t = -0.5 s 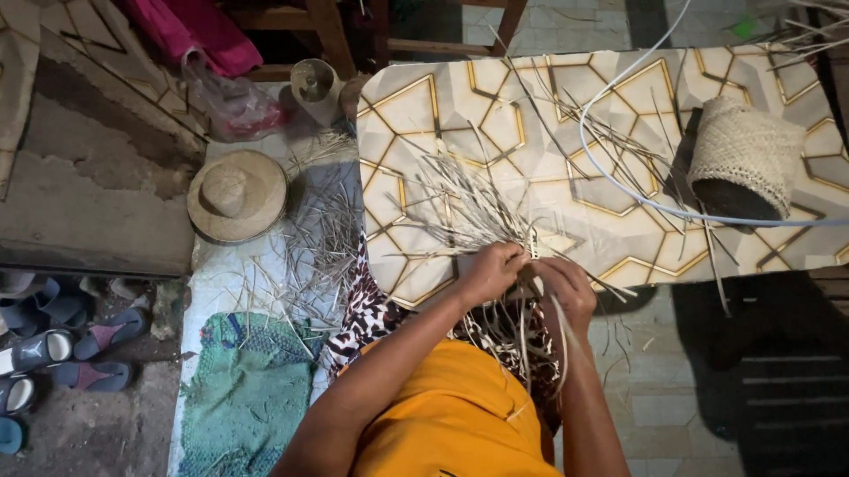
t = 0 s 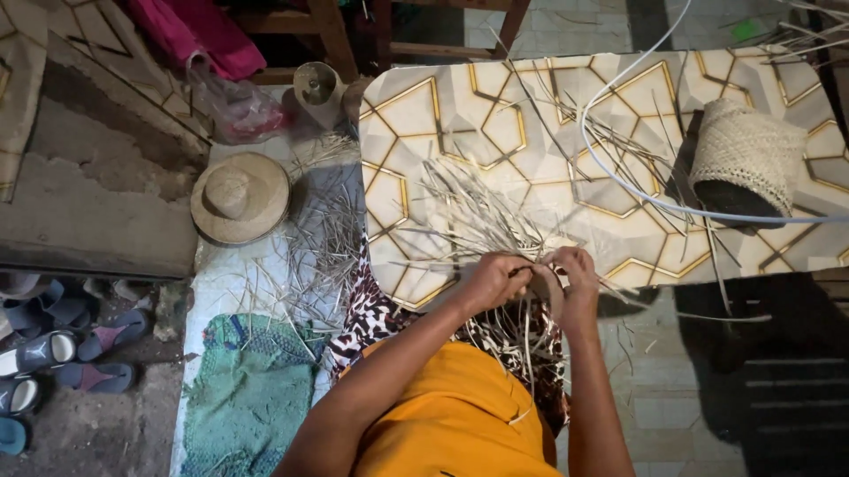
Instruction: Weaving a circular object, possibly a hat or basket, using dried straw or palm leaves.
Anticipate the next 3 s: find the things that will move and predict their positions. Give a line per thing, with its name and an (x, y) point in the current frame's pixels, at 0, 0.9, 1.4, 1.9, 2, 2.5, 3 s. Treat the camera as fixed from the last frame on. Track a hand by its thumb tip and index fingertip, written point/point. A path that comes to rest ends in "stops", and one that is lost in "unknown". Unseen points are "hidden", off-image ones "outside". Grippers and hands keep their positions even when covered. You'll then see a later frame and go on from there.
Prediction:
partly woven straw piece with loose strands: (527, 254) (526, 249) (525, 246) (538, 244) (539, 246) (549, 245) (536, 241)
left hand: (532, 279)/(535, 275) (538, 269)/(534, 269) (534, 277)/(532, 271) (543, 268)/(546, 256) (542, 270)/(551, 257) (544, 272)/(563, 248) (541, 256)/(541, 248)
right hand: (542, 265)/(550, 261) (554, 260)/(546, 258) (538, 256)/(536, 247) (581, 248)/(574, 249) (582, 249)/(576, 249) (587, 252)/(582, 252) (580, 245)/(574, 244)

